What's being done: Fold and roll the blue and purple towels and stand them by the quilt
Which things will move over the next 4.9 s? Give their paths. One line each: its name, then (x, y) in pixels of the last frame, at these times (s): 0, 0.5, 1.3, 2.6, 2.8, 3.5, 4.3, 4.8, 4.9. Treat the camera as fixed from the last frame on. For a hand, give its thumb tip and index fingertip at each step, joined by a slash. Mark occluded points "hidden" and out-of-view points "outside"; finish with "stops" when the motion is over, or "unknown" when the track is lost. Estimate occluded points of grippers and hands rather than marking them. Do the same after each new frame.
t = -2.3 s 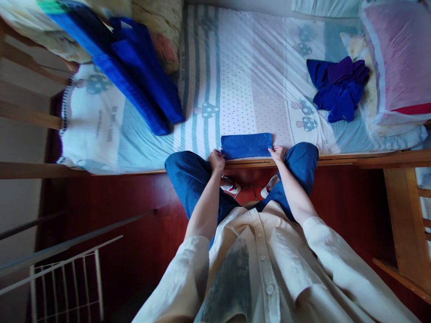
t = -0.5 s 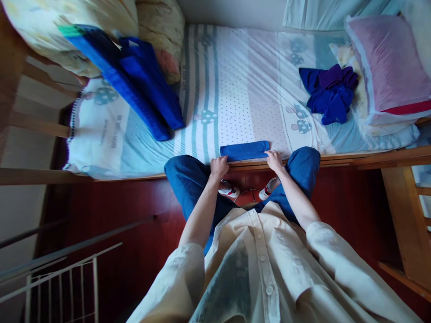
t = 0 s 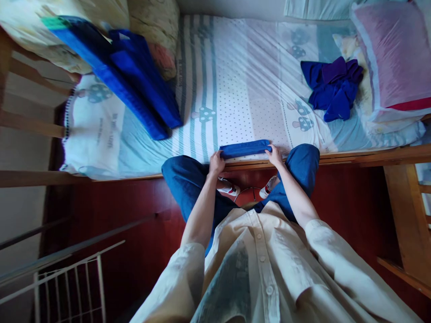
steel-blue towel: (246, 149) (243, 148) (243, 147) (244, 147) (244, 146) (233, 142) (170, 116) (153, 94) (152, 93)
left hand: (221, 158)/(224, 150) (220, 152)/(219, 149) (219, 150)/(219, 148) (223, 154)/(222, 151) (225, 152)/(223, 151) (228, 144)/(230, 138) (196, 141)/(180, 131) (183, 124)/(166, 119) (183, 124)/(166, 119)
right hand: (266, 150)/(266, 145) (265, 146)/(268, 146) (265, 140)/(268, 145) (266, 168)/(269, 163) (265, 168)/(268, 162) (232, 150)/(231, 139) (133, 109)/(151, 106) (111, 85)/(127, 84) (111, 85)/(126, 83)

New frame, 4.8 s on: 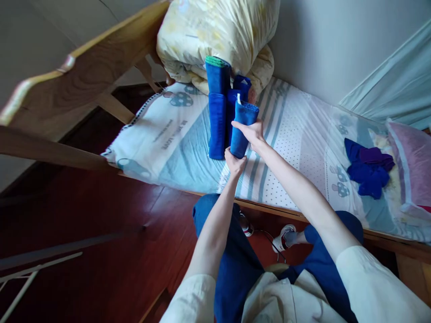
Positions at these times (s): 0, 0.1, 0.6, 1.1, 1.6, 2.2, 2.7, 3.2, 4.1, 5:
steel-blue towel: (242, 129) (240, 127) (236, 130) (232, 130) (233, 125) (240, 131) stops
royal-blue towel: (370, 179) (370, 179) (370, 179) (370, 179) (370, 179) (370, 179) (370, 179) (367, 178) (400, 211) (377, 307)
left hand: (244, 155)/(232, 146) (243, 154)/(230, 145) (241, 156)/(229, 150) (241, 153)/(227, 147) (241, 151)/(225, 141) (266, 193)/(265, 181) (268, 191)/(264, 179) (265, 189)/(262, 179) (289, 197)/(281, 177) (313, 263)/(316, 265)
right hand: (230, 119)/(238, 121) (228, 118)/(235, 118) (225, 121)/(231, 121) (219, 124)/(227, 122) (226, 129)/(240, 116) (332, 189)/(337, 185) (356, 197)/(359, 193) (361, 187)/(360, 184) (404, 237)/(396, 234) outside

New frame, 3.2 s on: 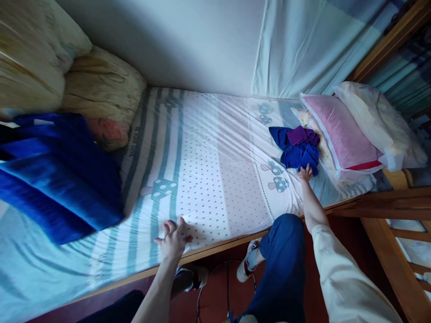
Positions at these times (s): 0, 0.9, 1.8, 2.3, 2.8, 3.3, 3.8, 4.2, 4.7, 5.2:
royal-blue towel: (302, 159) (314, 206) outside outside outside outside outside (201, 313) (208, 214) (208, 193)
left hand: (187, 232)/(181, 219) (211, 231)/(193, 212) outside outside unknown
right hand: (299, 172)/(299, 167) (320, 233)/(316, 229) outside outside outside/(347, 322) (366, 256)/(351, 249) (372, 239)/(360, 232) unknown

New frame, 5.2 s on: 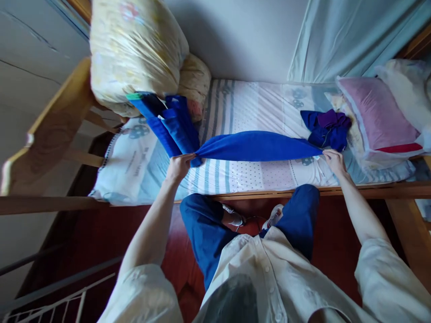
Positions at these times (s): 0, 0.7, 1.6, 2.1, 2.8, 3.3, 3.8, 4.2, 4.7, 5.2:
royal-blue towel: (256, 146) (259, 162) (253, 166) (250, 166) (248, 167) (251, 166) (255, 162) (258, 162) (260, 162) (261, 160)
left hand: (190, 157)/(196, 157) (201, 184)/(205, 183) (243, 173)/(241, 165) (243, 173)/(241, 165) (243, 174)/(241, 165) (243, 174)/(241, 165) (243, 173)/(242, 165) (243, 173)/(241, 165) (251, 170)/(250, 161) (247, 167)/(249, 159)
right hand: (324, 154)/(318, 154) (313, 177)/(309, 177) (240, 169)/(237, 162) (242, 171)/(237, 163) (285, 164)/(282, 159) (302, 161)/(303, 158) (267, 164)/(270, 156) (252, 169)/(255, 162) stops

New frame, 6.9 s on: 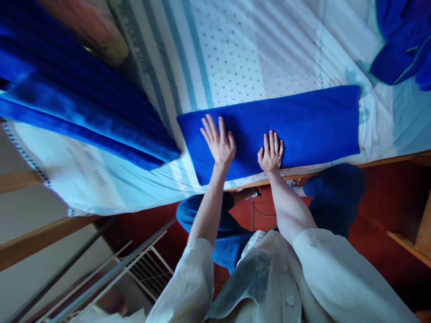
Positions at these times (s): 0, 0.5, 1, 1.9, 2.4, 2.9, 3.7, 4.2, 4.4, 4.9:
royal-blue towel: (273, 133) (260, 138) (260, 140) (261, 141) (276, 145) (276, 145) (285, 136) (290, 148) (295, 162) (313, 229)
left hand: (232, 129)/(219, 116) (258, 129)/(249, 111) (257, 128)/(249, 112) (257, 128)/(249, 111) (270, 178)/(268, 164) (270, 155)/(272, 146) (280, 100)/(277, 89) (280, 99)/(277, 96) (274, 106)/(273, 104) (279, 165)/(274, 159)
right hand: (261, 148)/(264, 133) (261, 148)/(264, 134) (277, 125)/(274, 110) (330, 110)/(339, 94) (273, 180)/(267, 171) (280, 174)/(276, 174) (284, 165)/(280, 168) (289, 173)/(287, 179) (298, 185)/(297, 191) (345, 218)/(333, 210)

